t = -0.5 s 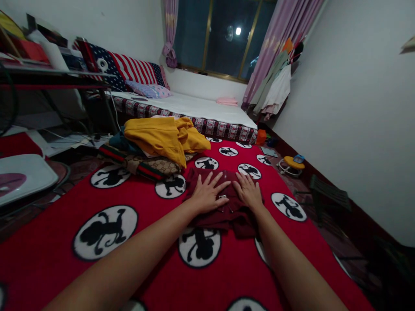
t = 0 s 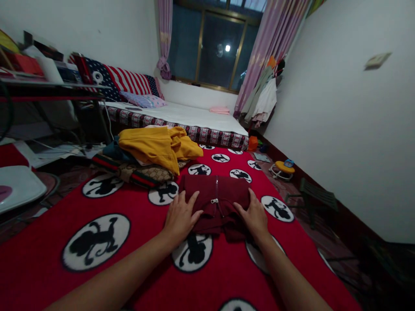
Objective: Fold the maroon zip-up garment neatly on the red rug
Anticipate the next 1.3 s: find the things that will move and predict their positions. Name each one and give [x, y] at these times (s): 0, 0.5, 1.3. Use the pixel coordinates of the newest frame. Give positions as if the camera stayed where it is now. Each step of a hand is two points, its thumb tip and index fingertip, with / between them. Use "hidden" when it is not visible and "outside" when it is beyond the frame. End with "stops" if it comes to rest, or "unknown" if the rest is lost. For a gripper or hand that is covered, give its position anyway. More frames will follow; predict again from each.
maroon zip-up garment: [217, 205] [237, 169] [233, 159]
left hand: [199, 209]/[197, 192] [216, 163]/[224, 158] [221, 177]/[215, 168]
right hand: [236, 202]/[250, 189] [251, 164]/[252, 152] [244, 176]/[255, 175]

